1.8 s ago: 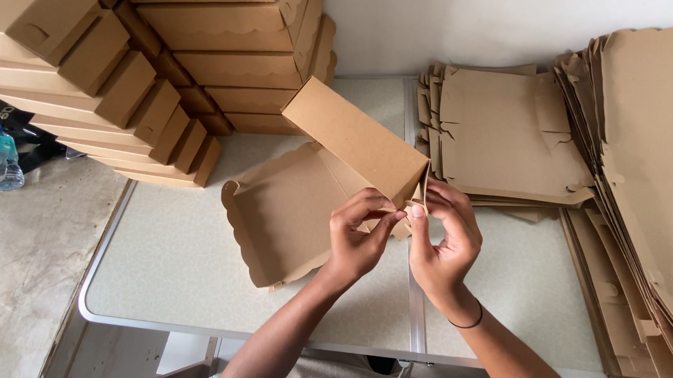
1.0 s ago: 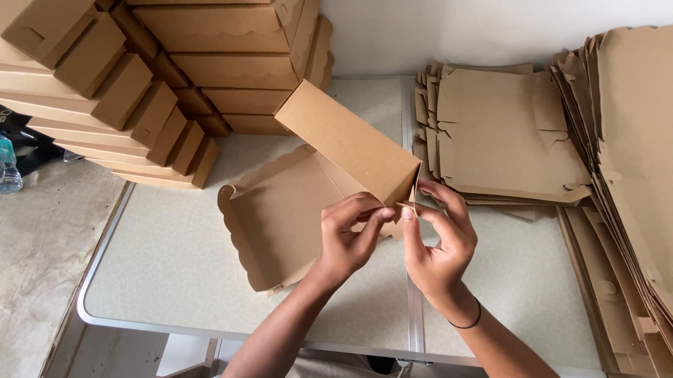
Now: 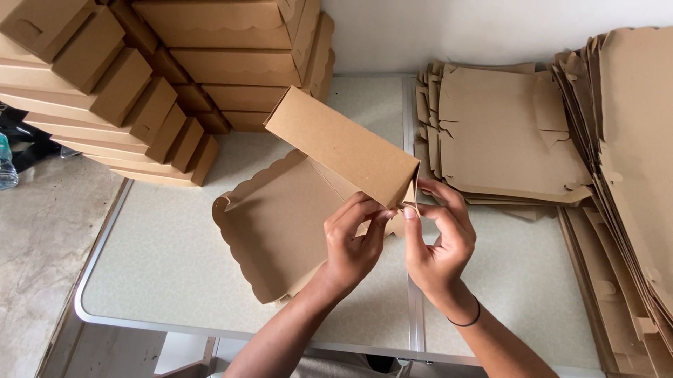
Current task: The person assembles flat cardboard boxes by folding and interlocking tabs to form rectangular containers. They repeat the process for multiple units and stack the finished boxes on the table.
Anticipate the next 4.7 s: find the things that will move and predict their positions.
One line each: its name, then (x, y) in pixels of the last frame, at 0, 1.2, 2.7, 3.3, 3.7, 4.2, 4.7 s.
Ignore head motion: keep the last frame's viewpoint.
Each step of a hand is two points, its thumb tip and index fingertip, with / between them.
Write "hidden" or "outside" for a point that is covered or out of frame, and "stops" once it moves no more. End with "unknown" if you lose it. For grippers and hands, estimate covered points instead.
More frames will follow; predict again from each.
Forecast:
brown cardboard box with scalloped lid: (321, 189) (321, 189) (310, 199) (317, 196) (337, 189) (357, 173) (354, 169)
left hand: (389, 206)/(387, 214) (386, 206)/(390, 214) (377, 202)/(385, 193) (416, 236)/(394, 183) (380, 248)/(391, 221) (370, 213)/(377, 218) (359, 206)/(362, 205)
right hand: (411, 205)/(408, 213) (406, 206)/(405, 213) (395, 206)/(403, 156) (435, 157)/(423, 138) (475, 144)/(458, 155) (487, 158)/(492, 151) (422, 205)/(420, 209)

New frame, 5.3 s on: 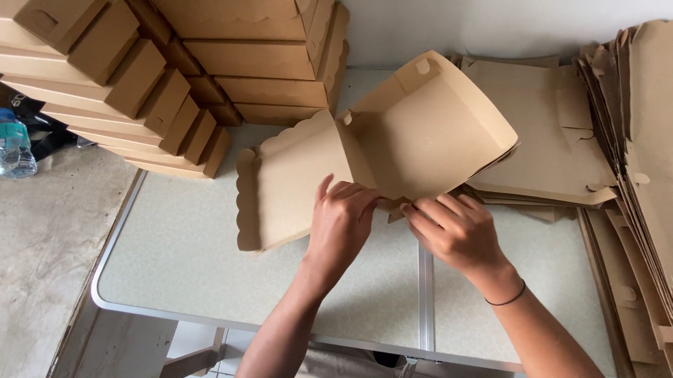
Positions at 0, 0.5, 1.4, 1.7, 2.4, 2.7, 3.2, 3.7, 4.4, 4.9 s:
brown cardboard box with scalloped lid: (366, 158) (372, 160) (374, 159) (373, 158) (371, 160) (367, 164) (361, 169) (357, 175) (362, 172) (367, 170)
left hand: (376, 203)/(379, 198) (382, 207)/(389, 202) (386, 205)/(388, 203) (386, 205)/(387, 204) (386, 211)/(397, 207) (381, 220)/(391, 200) (379, 225)/(387, 194) (374, 227)/(377, 203) (380, 220)/(393, 198) (399, 209)/(407, 201)
right hand: (409, 209)/(414, 219) (397, 214)/(398, 220) (398, 216)/(409, 225) (399, 215)/(411, 226) (398, 216)/(407, 228) (394, 222)/(402, 231) (404, 239)/(398, 245) (403, 238)/(389, 243) (406, 227)/(400, 238) (408, 220)/(409, 227)

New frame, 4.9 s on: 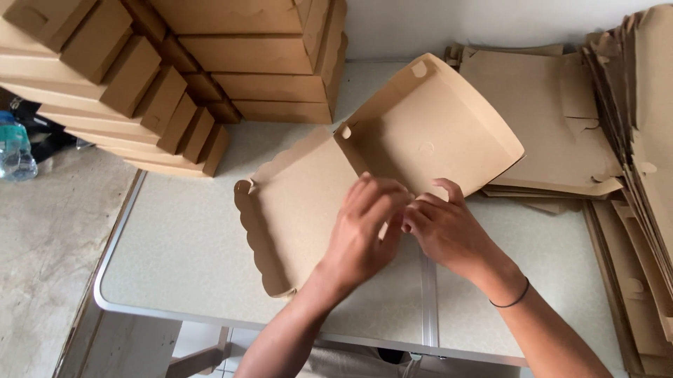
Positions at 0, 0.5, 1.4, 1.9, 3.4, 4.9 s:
brown cardboard box with scalloped lid: (368, 170) (428, 147) (485, 132) (490, 128) stops
left hand: (401, 209)/(410, 202) (403, 283)/(414, 295) (404, 211)/(405, 216) (409, 209)/(405, 207) (393, 205)/(410, 206) (388, 211)/(407, 197)
right hand: (411, 219)/(412, 227) (490, 182)/(488, 174) (417, 220)/(418, 216) (415, 220)/(413, 224) (414, 218)/(410, 223) (400, 217)/(406, 226)

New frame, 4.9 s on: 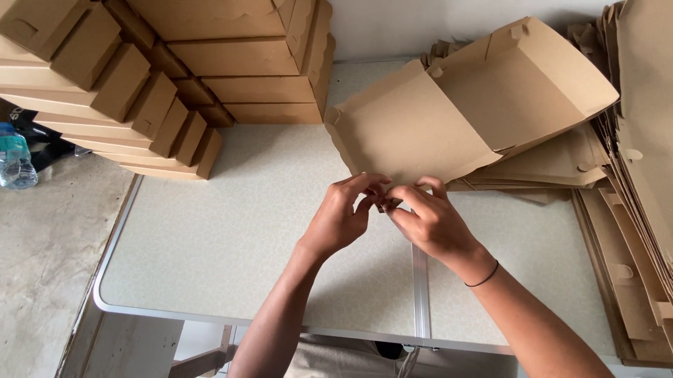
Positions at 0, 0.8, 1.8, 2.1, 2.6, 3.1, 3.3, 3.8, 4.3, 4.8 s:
brown cardboard box with scalloped lid: (465, 111) (470, 111) (468, 110) (467, 110) (469, 109) (465, 109) (463, 110) (456, 118) (452, 120) (443, 123)
left hand: (374, 200)/(391, 186) (377, 197)/(384, 193) (378, 192)/(384, 193) (378, 192)/(383, 192) (381, 194)/(385, 192) (370, 197)/(384, 195) (371, 207)/(377, 190) (369, 221)/(381, 202) (369, 219)/(376, 200) (363, 226)/(373, 212)
right hand: (386, 206)/(392, 214) (393, 204)/(387, 206) (391, 201)/(386, 206) (391, 200)/(387, 205) (392, 201)/(390, 206) (390, 203)/(388, 208) (385, 212)/(382, 215) (376, 229)/(380, 229) (373, 234)/(378, 227) (371, 238)/(374, 235)

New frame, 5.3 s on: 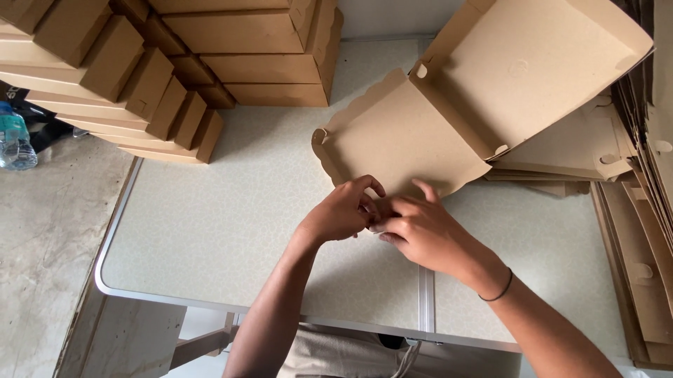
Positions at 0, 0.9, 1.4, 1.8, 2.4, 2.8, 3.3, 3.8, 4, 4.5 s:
brown cardboard box with scalloped lid: (461, 108) (461, 109) (470, 112) (478, 122) (480, 100) (430, 93) (435, 92) (486, 104) (483, 122) (452, 145)
left hand: (370, 219)/(381, 202) (364, 198)/(375, 178) (334, 169)/(346, 147) (379, 202)/(367, 198) (394, 215)/(388, 212) (400, 218)/(398, 219) (415, 205)/(418, 209) (528, 162)/(548, 166) (599, 172)/(623, 176) (611, 179)/(625, 166)
right hand: (377, 239)/(385, 235) (383, 231)/(392, 225) (504, 204)/(504, 194) (620, 183)/(627, 157) (362, 249)/(486, 161) (396, 220)/(429, 214) (424, 220)/(433, 221) (544, 192)/(540, 202) (629, 192)/(621, 208) (603, 177)/(601, 183)

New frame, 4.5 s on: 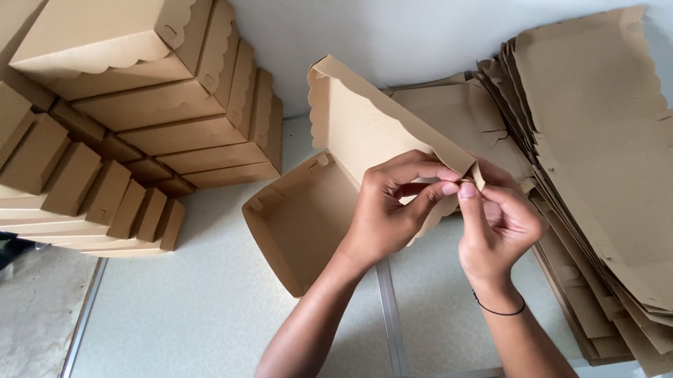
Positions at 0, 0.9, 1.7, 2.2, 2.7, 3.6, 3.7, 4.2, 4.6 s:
brown cardboard box with scalloped lid: (352, 181) (339, 183) (281, 195) (259, 208) (267, 211) (283, 212) (283, 212) (309, 207) (310, 236)
left hand: (456, 185)/(459, 174) (442, 180)/(456, 173) (360, 160)/(357, 151) (342, 150)/(346, 149) (341, 152)/(348, 161) (336, 148)/(343, 152) (337, 148)/(344, 145) (268, 174)/(221, 111) (247, 230)/(253, 184)
right hand: (462, 184)/(464, 188) (460, 179)/(461, 182) (351, 159)/(379, 150) (351, 132)/(342, 116) (347, 139)/(330, 122) (350, 149)/(330, 126) (355, 139)/(338, 120) (398, 113)/(375, 90) (367, 227)/(354, 180)

